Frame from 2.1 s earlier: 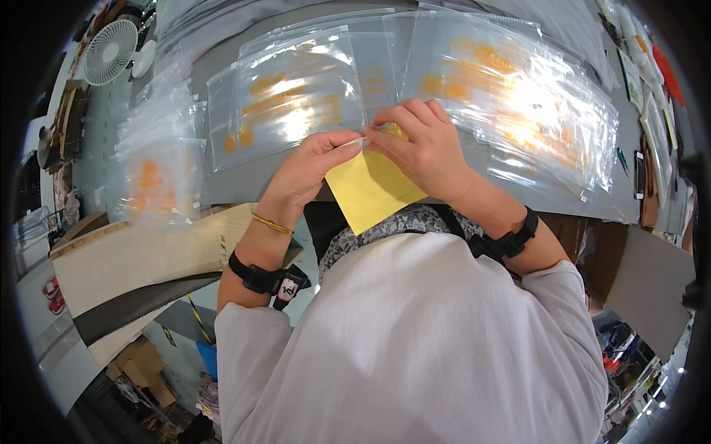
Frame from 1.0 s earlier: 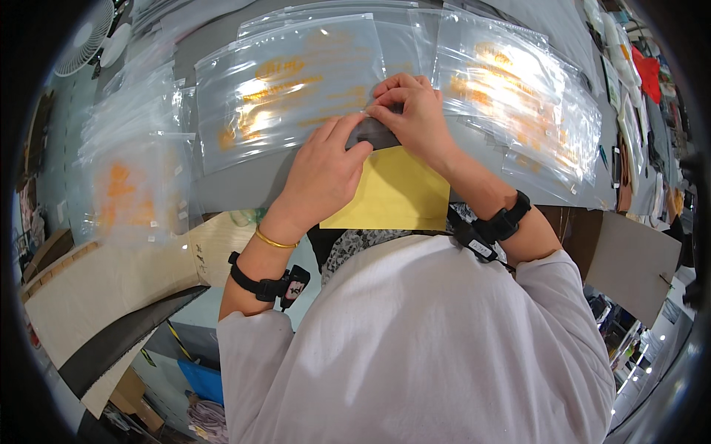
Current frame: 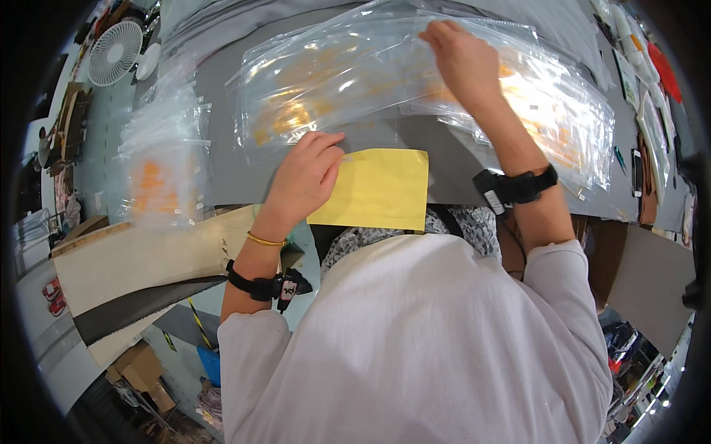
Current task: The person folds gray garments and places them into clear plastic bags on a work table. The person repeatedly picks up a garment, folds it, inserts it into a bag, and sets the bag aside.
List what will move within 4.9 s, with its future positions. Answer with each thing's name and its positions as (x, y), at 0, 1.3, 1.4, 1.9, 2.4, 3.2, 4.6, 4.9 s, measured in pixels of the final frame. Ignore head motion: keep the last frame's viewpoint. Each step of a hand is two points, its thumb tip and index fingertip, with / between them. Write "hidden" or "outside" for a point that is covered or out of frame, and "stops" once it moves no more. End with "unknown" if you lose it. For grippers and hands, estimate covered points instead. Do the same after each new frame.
yellow sticker sheet: (372, 189) (373, 186) (371, 184) (389, 154) (397, 161) (368, 167) (368, 178) (368, 178)
clear printed plastic bag: hidden (317, 90) (317, 90) (317, 90) (317, 90) (468, 81) hidden hidden
small white sticker: hidden hidden hidden hidden hidden hidden (391, 81) (382, 103)
left hand: (337, 161)/(337, 157) (376, 147)/(386, 135) (376, 146)/(385, 135) (369, 130)/(372, 130) (372, 135)/(376, 129) (351, 144)/(353, 143) (360, 139)/(367, 132) (346, 159)/(351, 152)
right hand: (429, 42)/(429, 39) (390, 142)/(391, 133) (388, 141)/(392, 134) (413, 87)/(415, 83) (385, 90)/(389, 86) (519, 44)/(533, 40) (401, 79)/(403, 81) (394, 98)/(397, 98)

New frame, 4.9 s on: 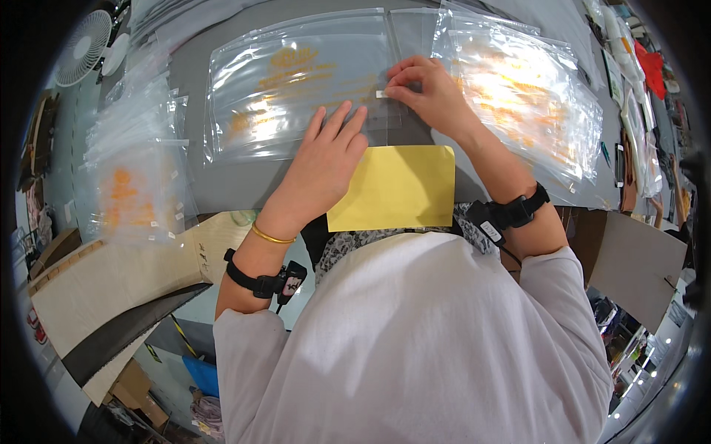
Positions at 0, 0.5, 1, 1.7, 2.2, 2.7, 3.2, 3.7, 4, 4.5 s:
yellow sticker sheet: (394, 188) (394, 188) (394, 188) (439, 186) (443, 197) (387, 205) (382, 205) (398, 179) (402, 184) (394, 198)
clear printed plastic bag: (298, 89) (298, 89) (286, 86) (447, 59) (447, 59) (447, 59) (447, 59) hidden hidden hidden
clear printed plastic bag: hidden hidden hidden (284, 93) (284, 93) (284, 93) (284, 93) (284, 93) (284, 93) (300, 75)
small white sticker: (381, 94) (373, 100) (366, 91) hidden hidden hidden hidden hidden hidden hidden
small white sticker: hidden hidden hidden (391, 145) (394, 146) (380, 124) (366, 105) (362, 108) (362, 108) (385, 105)
left hand: (345, 155)/(350, 148) (358, 149)/(359, 142) (348, 165)/(349, 156) (373, 132)/(376, 129) (367, 135)/(372, 135) (357, 131)/(356, 137) (352, 144)/(346, 140) (351, 147)/(348, 142) (354, 158)/(354, 149) (337, 158)/(344, 156)
right hand: (394, 89)/(397, 89) (384, 88)/(393, 65) (350, 24)/(357, 10) (409, 128)/(412, 104) (393, 146)/(393, 131) (379, 140)/(382, 133) (377, 95)/(380, 94) (383, 92)/(394, 77) (383, 41)/(392, 27) outside/(408, 2)

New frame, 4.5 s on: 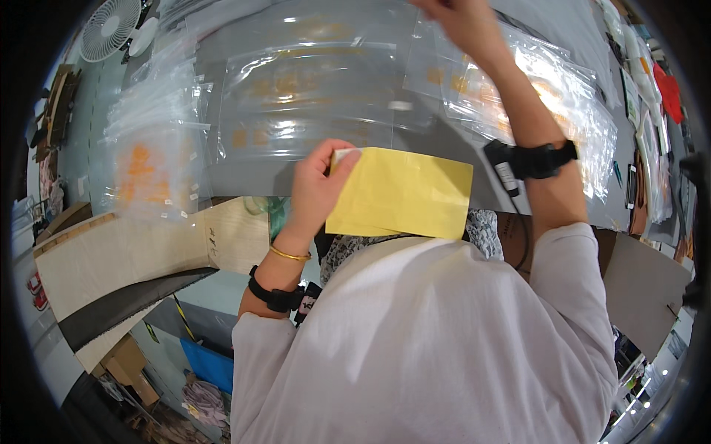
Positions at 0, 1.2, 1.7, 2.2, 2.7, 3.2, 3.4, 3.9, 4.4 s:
yellow sticker sheet: (400, 193) (366, 199) (384, 209) (388, 206) (376, 214) (431, 161) (518, 172) (633, 149) (633, 154)
clear printed plastic bag: (322, 72) (470, 78) (470, 78) hidden hidden hidden hidden hidden hidden
clear printed plastic bag: (298, 117) (298, 117) (298, 117) (298, 117) (306, 121) (526, 92) hidden hidden hidden
stack of clear printed bags: (535, 100) (535, 100) (535, 100) (535, 100) (535, 100) (535, 100) (535, 100) (484, 105) (491, 107)
small white sticker: hidden (382, 121) (369, 138) (375, 143) hidden hidden hidden hidden hidden
left hand: (352, 154)/(358, 153) (327, 167)/(325, 163) (355, 180)/(350, 175) (363, 183)/(359, 178) (305, 188)/(312, 189) (364, 101)/(375, 112) (404, 78)/(410, 78) (366, 55)/(340, 23) (448, 72)/(419, 37)
right hand: (419, 4)/(430, 9) (386, 123)/(387, 121) (380, 135)/(384, 134) (361, 81)/(376, 63) (329, 84)/(346, 73) (474, 110)/(476, 66) (520, 162)/(520, 138) (619, 157)/(624, 168) (579, 135)/(597, 140)

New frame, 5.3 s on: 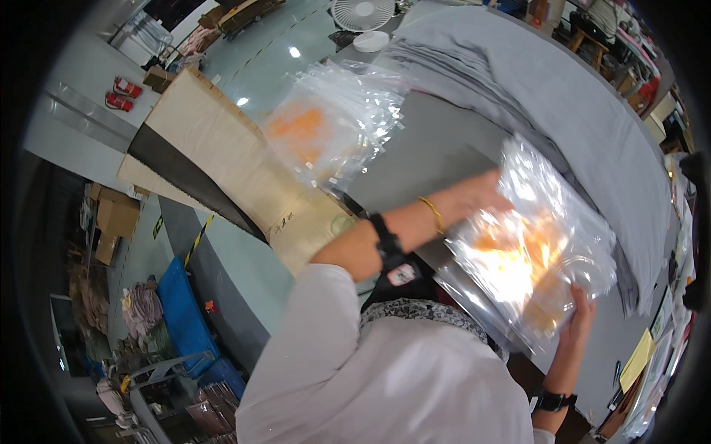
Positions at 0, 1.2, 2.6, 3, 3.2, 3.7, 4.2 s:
stack of clear printed bags: (529, 246) (339, 121) (372, 121) stops
gray garment: (578, 122) (578, 122) (615, 169) (600, 128) (608, 142) (599, 230) (540, 241)
left hand: (513, 208)/(522, 180) (324, 122)/(325, 99) (397, 415)/(404, 418) (548, 116)/(551, 144) (543, 107)/(545, 125) (408, 88)/(417, 97) (537, 133)/(542, 126)
right hand: (573, 285)/(578, 272) (431, 198)/(431, 199) (616, 263)/(624, 261) (673, 249)/(671, 245) (650, 275)/(655, 271) (552, 358)/(557, 356) (616, 305)/(616, 306)

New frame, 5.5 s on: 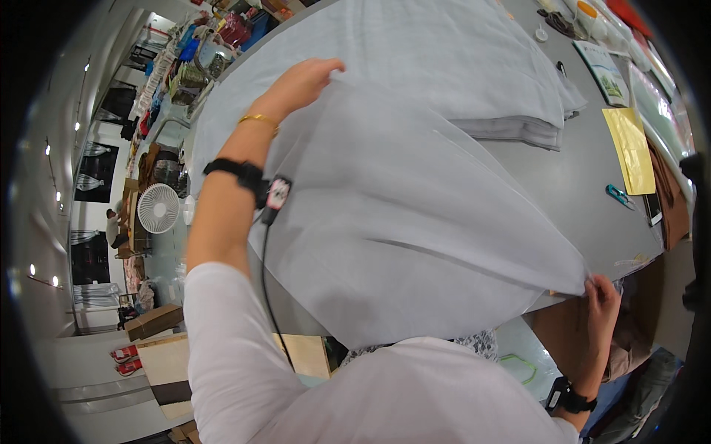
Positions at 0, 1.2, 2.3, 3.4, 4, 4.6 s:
gray garment: (394, 216) (339, 260) (329, 257) (280, 307) (360, 223) (368, 250)
left hand: (327, 83)/(341, 75) (319, 203)/(315, 195) (234, 286)/(221, 277) (79, 264)/(70, 255) (237, 181)/(234, 160) (291, 349)/(294, 341)
right hand: (593, 279)/(592, 280) (355, 245)/(348, 234) (463, 75)/(446, 60) unknown

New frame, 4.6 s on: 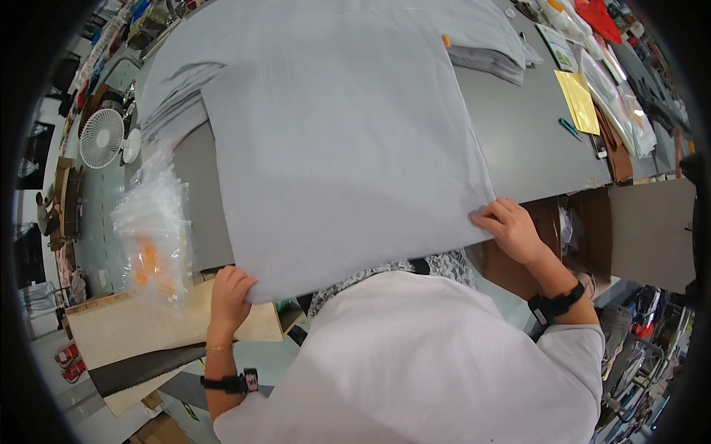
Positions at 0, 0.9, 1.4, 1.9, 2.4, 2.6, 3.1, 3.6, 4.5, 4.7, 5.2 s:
gray garment: (344, 155) (333, 148) (321, 128) (351, 136) (306, 149) (302, 152) (285, 156) (280, 158) (306, 163) stops
left hand: (245, 294)/(248, 282) (228, 277)/(223, 260) (184, 181)/(187, 193) (286, 190)/(282, 158) (269, 160)/(275, 162) (284, 174)/(276, 158) (278, 204)/(265, 209) (277, 208)/(269, 209) (312, 214)/(294, 189) (152, 226)/(152, 225) (147, 226)/(153, 231)
right hand: (495, 231)/(479, 220) (489, 208)/(482, 182) (460, 72)/(466, 81) (489, 102)/(495, 103) (289, 153)/(296, 141) (351, 129)/(357, 102) (308, 170)/(287, 166) (270, 187)/(265, 181) (378, 153)/(351, 122) (331, 195)/(308, 167) (322, 183)/(308, 166)

